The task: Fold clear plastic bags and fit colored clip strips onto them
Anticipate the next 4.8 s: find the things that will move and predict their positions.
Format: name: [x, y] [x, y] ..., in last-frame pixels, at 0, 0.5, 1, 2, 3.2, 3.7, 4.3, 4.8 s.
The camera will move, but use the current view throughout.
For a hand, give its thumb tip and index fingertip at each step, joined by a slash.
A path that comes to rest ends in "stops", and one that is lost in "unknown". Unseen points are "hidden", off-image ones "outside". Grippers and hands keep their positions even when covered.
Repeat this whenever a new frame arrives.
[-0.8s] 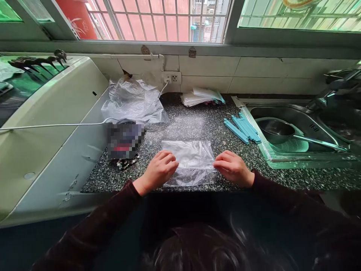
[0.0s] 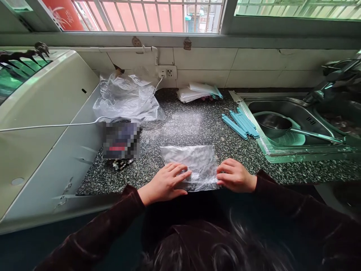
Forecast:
clear plastic bag: [191, 167] [193, 169] [194, 165] [195, 165] [188, 157] [186, 159] [194, 166] [196, 166]
left hand: [188, 192]/[190, 174] [189, 191]/[190, 181] [190, 192]/[191, 181] [193, 166]/[194, 150] [202, 180]/[205, 165] [216, 178]/[214, 159] [180, 174]/[183, 165] [186, 184]/[189, 180]
right hand: [217, 180]/[218, 178] [218, 147]/[211, 145] [212, 144]/[211, 146] [214, 139]/[212, 141] [203, 136]/[205, 139] [203, 140]/[205, 144] [214, 162]/[214, 165] [218, 166]/[218, 167]

